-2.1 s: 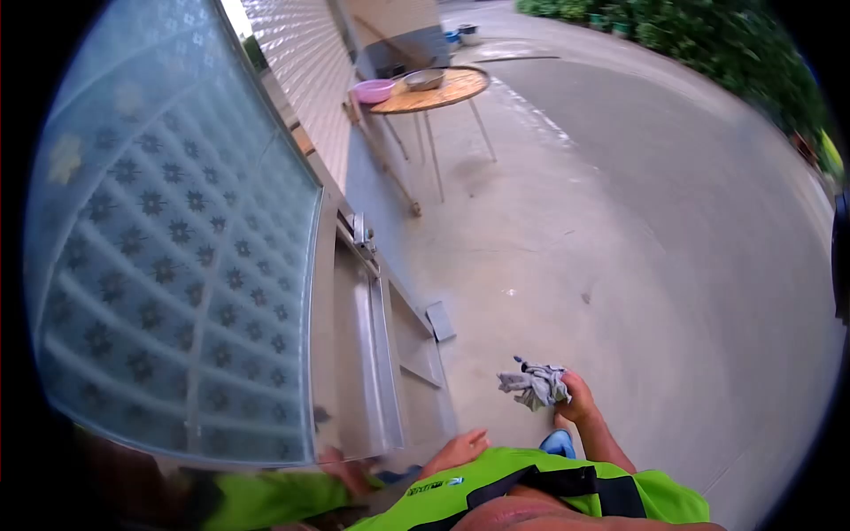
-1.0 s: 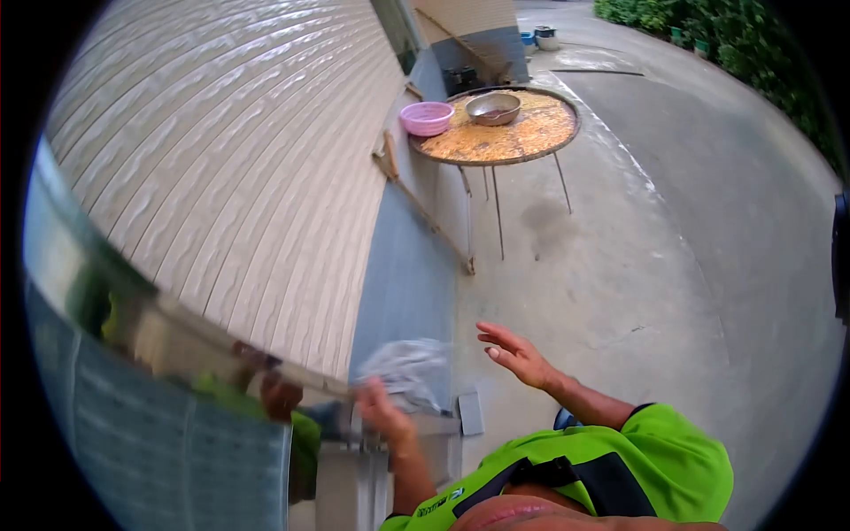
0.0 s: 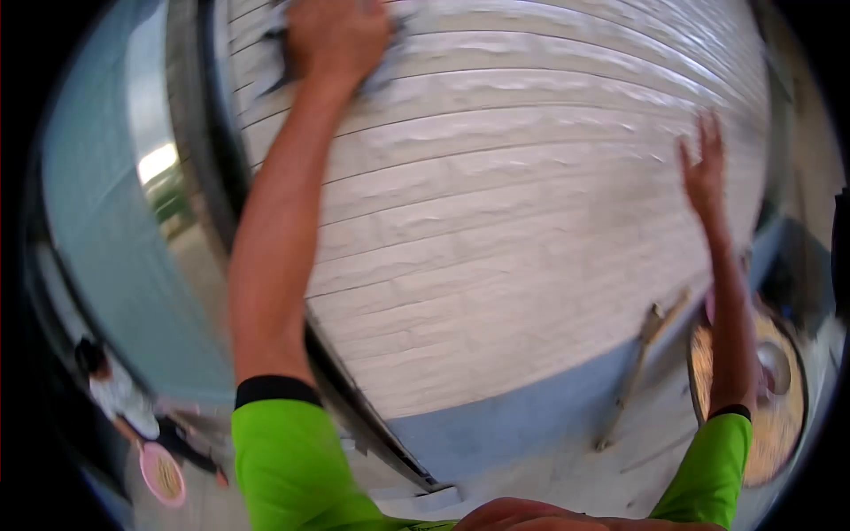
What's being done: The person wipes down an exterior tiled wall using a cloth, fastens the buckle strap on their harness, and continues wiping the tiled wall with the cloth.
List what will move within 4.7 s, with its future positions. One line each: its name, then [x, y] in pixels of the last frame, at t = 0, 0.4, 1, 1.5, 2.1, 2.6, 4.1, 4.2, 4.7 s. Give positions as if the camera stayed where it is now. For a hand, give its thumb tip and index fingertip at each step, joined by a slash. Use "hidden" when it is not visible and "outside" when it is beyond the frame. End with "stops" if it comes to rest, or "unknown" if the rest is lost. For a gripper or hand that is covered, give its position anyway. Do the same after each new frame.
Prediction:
gray and navy cloth: [339, 50] [198, 63] [355, 303] outside outside [271, 116] [427, 124] [486, 87] [635, 155]
left hand: outside outside [356, 301]/[322, 297] outside outside [299, 84]/[264, 56] [413, 83]/[402, 57] [492, 48]/[490, 20] [665, 166]/[664, 141]
right hand: [680, 135]/[697, 106] [646, 77]/[662, 61] [657, 85]/[664, 61] [672, 84]/[686, 68] stops

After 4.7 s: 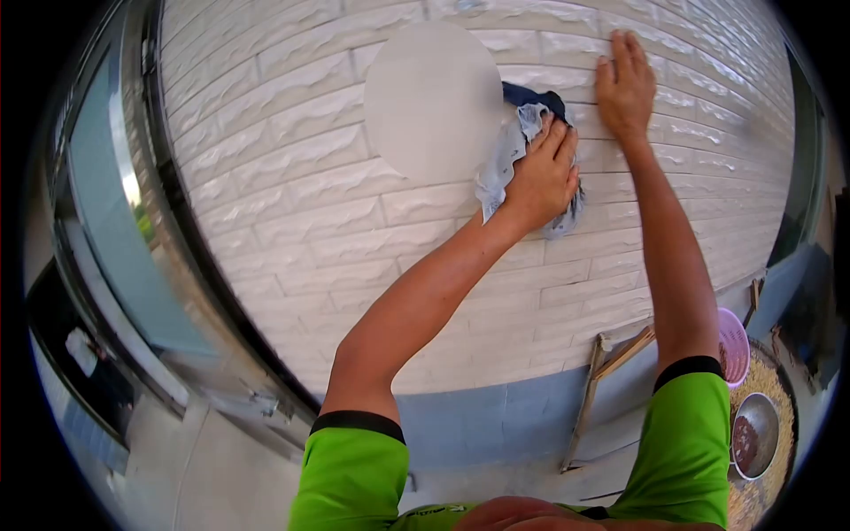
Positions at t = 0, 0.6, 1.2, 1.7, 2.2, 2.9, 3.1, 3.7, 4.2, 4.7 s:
gray and navy cloth: [529, 153] [370, 300] [412, 202] [274, 311] [336, 318] [675, 119] [641, 104] outside [274, 23] [177, 95]
left hand: [579, 166]/[576, 132] [379, 321]/[377, 285] [295, 444]/[290, 428] [345, 474]/[347, 457] [339, 488]/[340, 476] [373, 432]/[359, 407] [374, 405]/[374, 391] [364, 423]/[357, 403] [312, 421]/[318, 408] [311, 432]/[307, 417]
right hand: [603, 54]/[616, 28] [377, 313]/[388, 273] [406, 203]/[421, 184] [277, 326]/[269, 311] [348, 328]/[341, 317] [661, 97]/[673, 94] [627, 95]/[640, 88] outside [262, 34]/[268, 30] [178, 105]/[182, 104]

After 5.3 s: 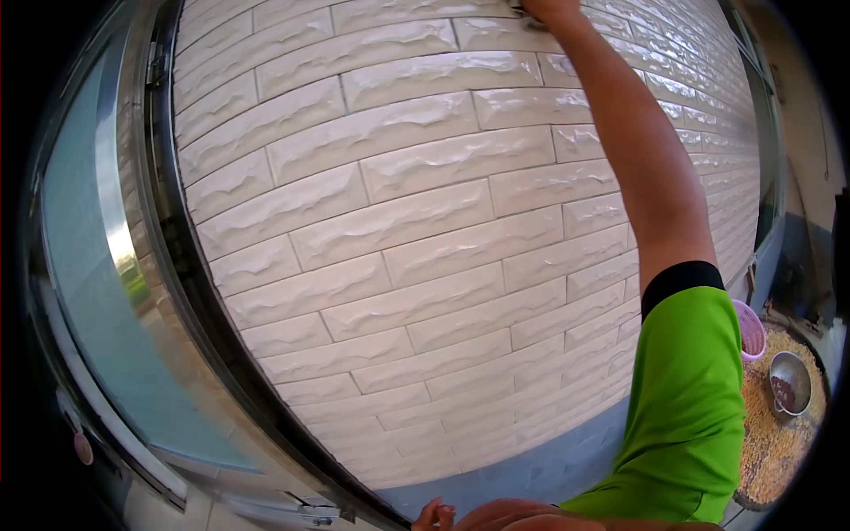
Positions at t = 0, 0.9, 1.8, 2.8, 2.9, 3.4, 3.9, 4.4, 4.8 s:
gray and navy cloth: [527, 11] [604, 61] [328, 333] [359, 350] [342, 370] [221, 190] [257, 119] [262, 276] [323, 413]
left hand: [449, 508]/[442, 496] [482, 513]/[479, 503] [383, 490]/[339, 455] [377, 353]/[339, 326] [353, 372]/[316, 345] [228, 181]/[206, 143] [263, 40]/[235, 53] [280, 277]/[248, 249] [339, 413]/[304, 400]
right hand: outside [573, 41]/[588, 46] [360, 359]/[339, 359] outside [504, 249]/[452, 226] [562, 42]/[570, 18] stops

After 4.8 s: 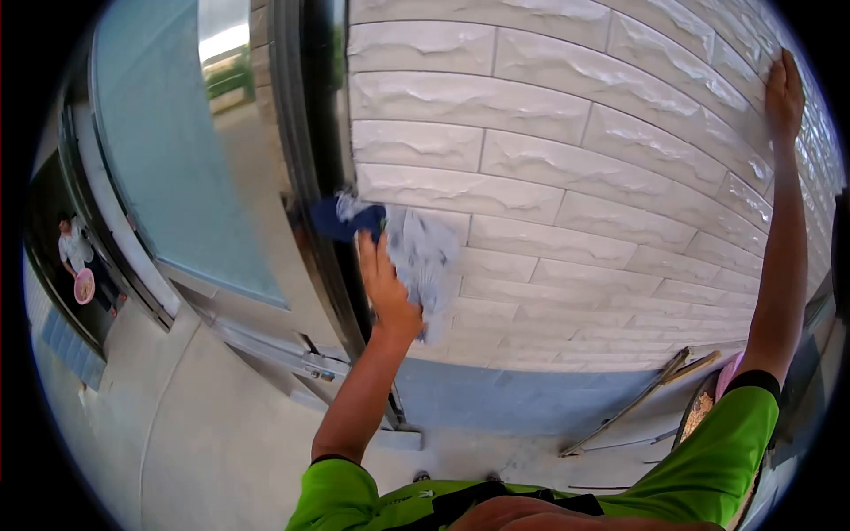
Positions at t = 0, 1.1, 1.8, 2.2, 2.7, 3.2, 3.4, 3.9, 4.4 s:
gray and navy cloth: [402, 255] [465, 100] [445, 264] [472, 46] outside outside outside [404, 154] [538, 129]
left hand: [421, 261]/[385, 233] [493, 107]/[466, 68] [452, 261]/[423, 237] [502, 46]/outside unknown

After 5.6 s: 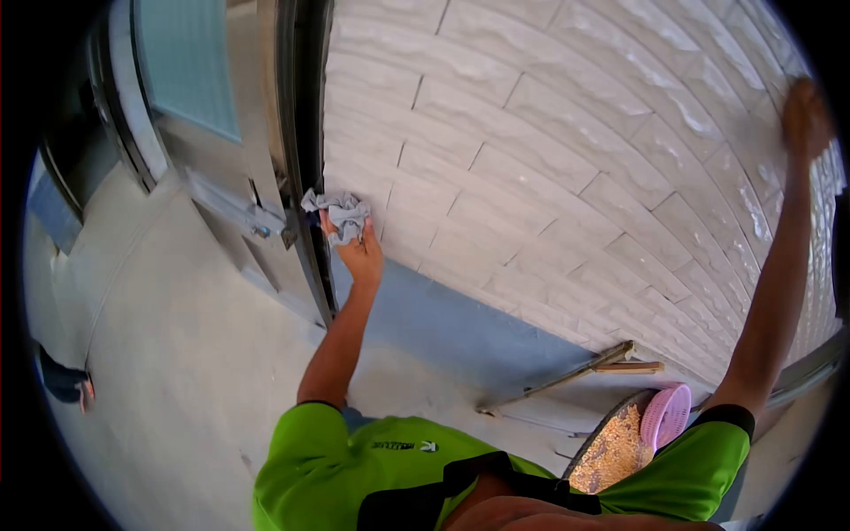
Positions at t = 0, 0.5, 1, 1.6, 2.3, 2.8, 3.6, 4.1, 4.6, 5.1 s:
gray and navy cloth: [339, 215] [482, 36] hidden [603, 1] [561, 143] [439, 174] [340, 209] [481, 286] [595, 220] [601, 247]
left hand: [370, 222]/[348, 204] [543, 67]/[541, 36] unknown

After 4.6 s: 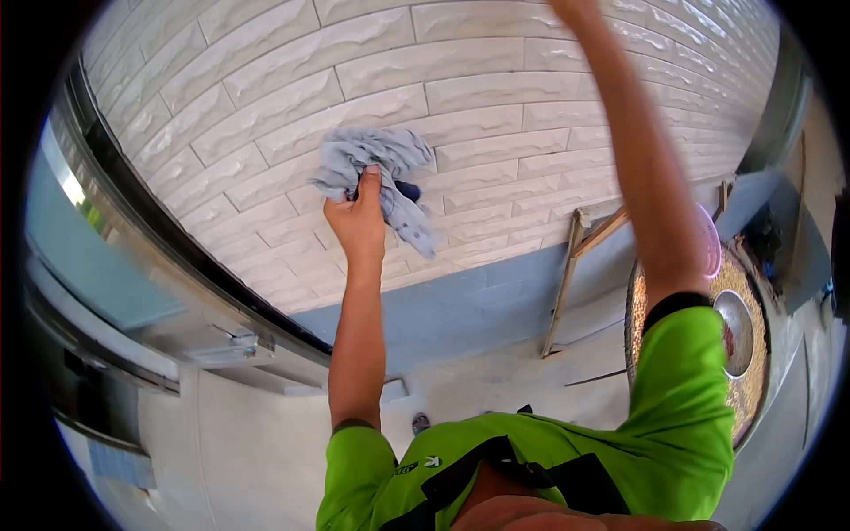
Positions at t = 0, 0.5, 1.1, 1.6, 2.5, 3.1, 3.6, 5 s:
gray and navy cloth: [376, 173] [371, 193] [416, 43] [609, 20] outside [624, 54] [595, 100] [550, 168]
left hand: [373, 165]/[368, 162] [371, 220]/[384, 188] unknown
right hand: outside [387, 189]/[386, 163] [418, 56]/[414, 17] [603, 14]/[626, 0] outside [623, 64]/[640, 50] [598, 118]/[607, 92] [527, 186]/[549, 166]

